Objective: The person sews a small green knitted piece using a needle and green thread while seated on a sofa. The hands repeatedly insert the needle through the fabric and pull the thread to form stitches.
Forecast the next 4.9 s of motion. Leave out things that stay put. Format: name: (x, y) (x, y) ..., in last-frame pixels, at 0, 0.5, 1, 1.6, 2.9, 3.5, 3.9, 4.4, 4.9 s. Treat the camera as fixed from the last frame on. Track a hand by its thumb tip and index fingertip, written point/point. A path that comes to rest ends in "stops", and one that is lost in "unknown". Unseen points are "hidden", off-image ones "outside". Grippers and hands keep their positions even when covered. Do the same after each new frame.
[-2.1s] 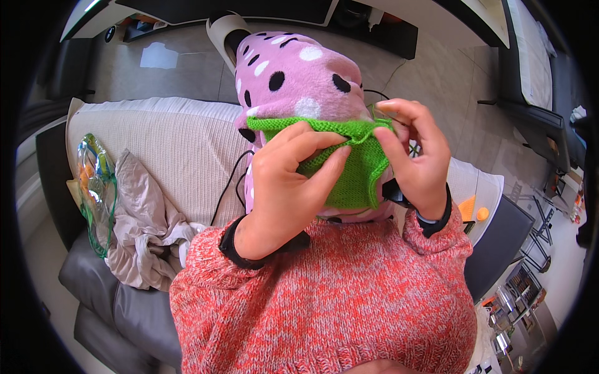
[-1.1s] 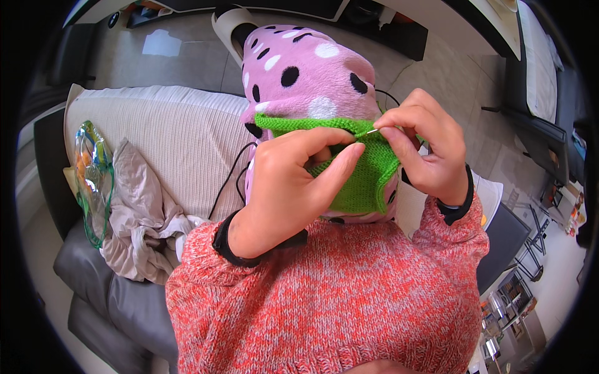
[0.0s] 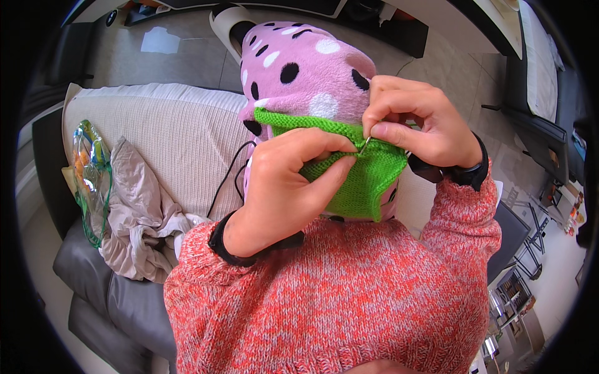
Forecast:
green knitted piece: (356, 172) (356, 173) (347, 180) (355, 171) (351, 169) (362, 172) (364, 172) (357, 170) (357, 170)
metal sewing needle: (366, 143) (360, 152) (348, 178) hidden hidden hidden hidden (380, 135) (377, 133)
green yarn thread: hidden (401, 140) (384, 116) (457, 188) (372, 136) (384, 119) (384, 116) (403, 117) (399, 118)
left hand: (345, 161)/(345, 150) (348, 158)/(349, 145) (349, 157)/(352, 144) (343, 154)/(339, 147) (337, 128)/(354, 115) (349, 137)/(360, 121) (355, 129)/(366, 121) (354, 127)/(358, 117) unknown
right hand: (377, 134)/(372, 132) (380, 138)/(371, 117) (369, 172)/(364, 152) (556, 239)/(547, 243) (370, 142)/(376, 126) (390, 138)/(385, 133) (388, 135)/(384, 127) (396, 142)/(395, 127) (396, 141)/(392, 129)

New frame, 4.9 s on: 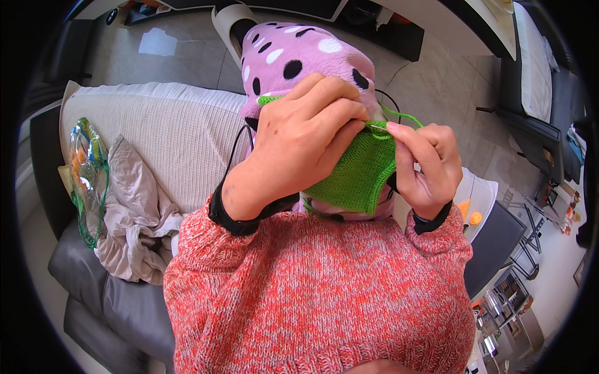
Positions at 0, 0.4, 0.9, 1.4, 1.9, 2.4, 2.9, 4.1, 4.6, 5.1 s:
metal sewing needle: (377, 128) (373, 125) (371, 129) (365, 143) hidden hidden hidden (377, 118) (373, 150) (371, 147)
green yarn thread: (399, 114) (388, 98) (377, 94) (386, 95) (381, 125) (475, 163) (466, 143) (370, 109) (377, 123) (376, 122)
right hand: (396, 137)/(392, 124) (390, 122)/(383, 116) (381, 121)/(373, 117) (376, 130)/(370, 97) (384, 137)/(388, 126) (579, 231)/(579, 229) (543, 180)/(543, 170) (379, 125)/(378, 120) (388, 154)/(385, 142) (388, 148)/(385, 138)

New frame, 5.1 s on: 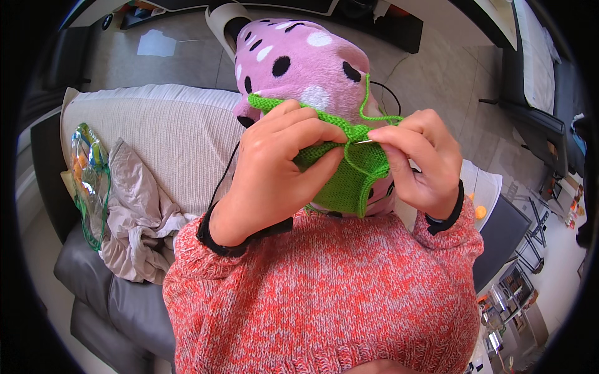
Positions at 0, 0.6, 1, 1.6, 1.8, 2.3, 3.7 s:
metal sewing needle: (364, 142) (355, 181) (365, 135) (360, 135) (357, 140) (355, 143) hidden
green yarn thread: (369, 116) (383, 134) (372, 108) (365, 102) (362, 106) (369, 97) (452, 187)
left hand: (330, 151)/(334, 140) (327, 148)/(330, 138) (325, 148)/(331, 140) (325, 149)/(330, 141) (328, 150)/(333, 142) (333, 149)/(337, 140) (329, 149)/(322, 141)
right hand: (383, 143)/(378, 132) (376, 183)/(365, 171) (385, 130)/(373, 125) (376, 124)/(365, 123) (372, 128)/(361, 131) (367, 133)/(363, 119) (552, 278)/(553, 278)

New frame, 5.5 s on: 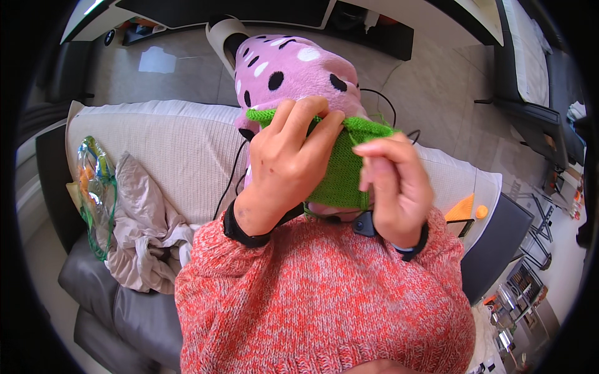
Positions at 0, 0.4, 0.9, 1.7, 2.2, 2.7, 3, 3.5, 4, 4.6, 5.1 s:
metal sewing needle: hidden (374, 115) (358, 117) (356, 114) (359, 113) (359, 112) (359, 112) (361, 117) (356, 114) (356, 114) (350, 122)
green yarn thread: (374, 133) (360, 129) (360, 124) (358, 124) (360, 125) stops
left hand: (323, 129)/(336, 114) (328, 123)/(335, 111) (334, 110)/(336, 102) (339, 109)/(338, 104) (338, 113)/(336, 105) (339, 114)/(336, 105) unknown
right hand: (371, 157)/(362, 141) (366, 136)/(368, 115) (377, 125)/(374, 113) (376, 120)/(370, 109) (370, 106)/(359, 110) (369, 105)/(359, 110) (368, 105)/(358, 110) (369, 106)/(358, 112) (362, 108)/(353, 111) (363, 107)/(353, 112) (363, 117)/(356, 96)

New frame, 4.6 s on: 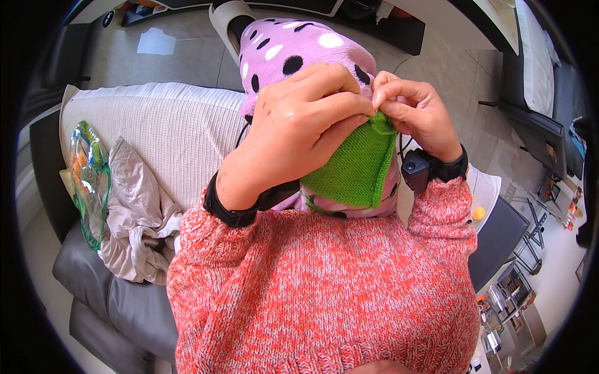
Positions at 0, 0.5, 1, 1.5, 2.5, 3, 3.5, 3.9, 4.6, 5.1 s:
metal sewing needle: (375, 111) (369, 119) hidden hidden (382, 118) (378, 146) (373, 121) (370, 121) (368, 122) (365, 123)
green yarn thread: (384, 128) (382, 124) (435, 147) (472, 167) (383, 100) (394, 114) (381, 97) (379, 96) (380, 95) (386, 132)
right hand: (384, 105)/(373, 109) (383, 114)/(377, 92) (369, 128)/(373, 114) (571, 244)/(569, 239) (387, 119)/(392, 115) (397, 142)/(396, 133) (388, 118)/(382, 112) (386, 118)/(382, 111) (387, 119)/(377, 113) (374, 114)/(369, 116)

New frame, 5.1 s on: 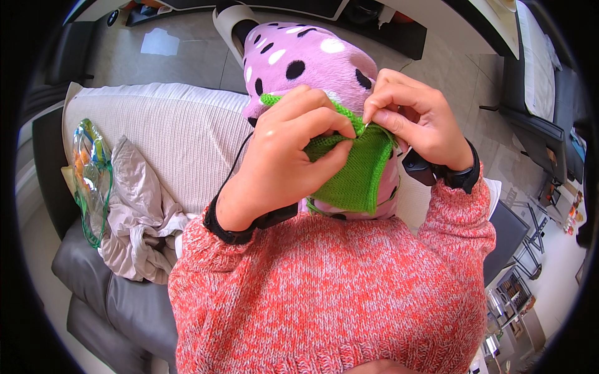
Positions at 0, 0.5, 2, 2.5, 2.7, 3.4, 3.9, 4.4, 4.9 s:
green knitted piece: (358, 166) (360, 169) (354, 177) (351, 182) (351, 183) (353, 179) stops
metal sewing needle: (365, 126) (366, 134) (367, 137) (367, 144) (367, 145) (365, 152) (365, 155) (367, 158) (367, 151)
green yarn thread: (386, 135) (386, 136) (378, 113) (384, 112) (382, 113) (384, 113) (386, 113) (383, 111) (391, 158)
left hand: (335, 141)/(342, 133) (341, 141)/(349, 133) (353, 149)/(352, 140) (355, 155)/(350, 142) (353, 161)/(347, 147) (347, 166)/(349, 153) (347, 167)/(348, 153) (345, 170)/(349, 158) (348, 166)/(350, 154)
right hand: (375, 117)/(370, 119) (375, 120)/(366, 127) (376, 139)/(371, 129) (375, 147)/(371, 132) (378, 151)/(367, 134) (390, 147)/(368, 141) (400, 156)/(373, 141) (388, 149)/(370, 147) (377, 144)/(369, 142)

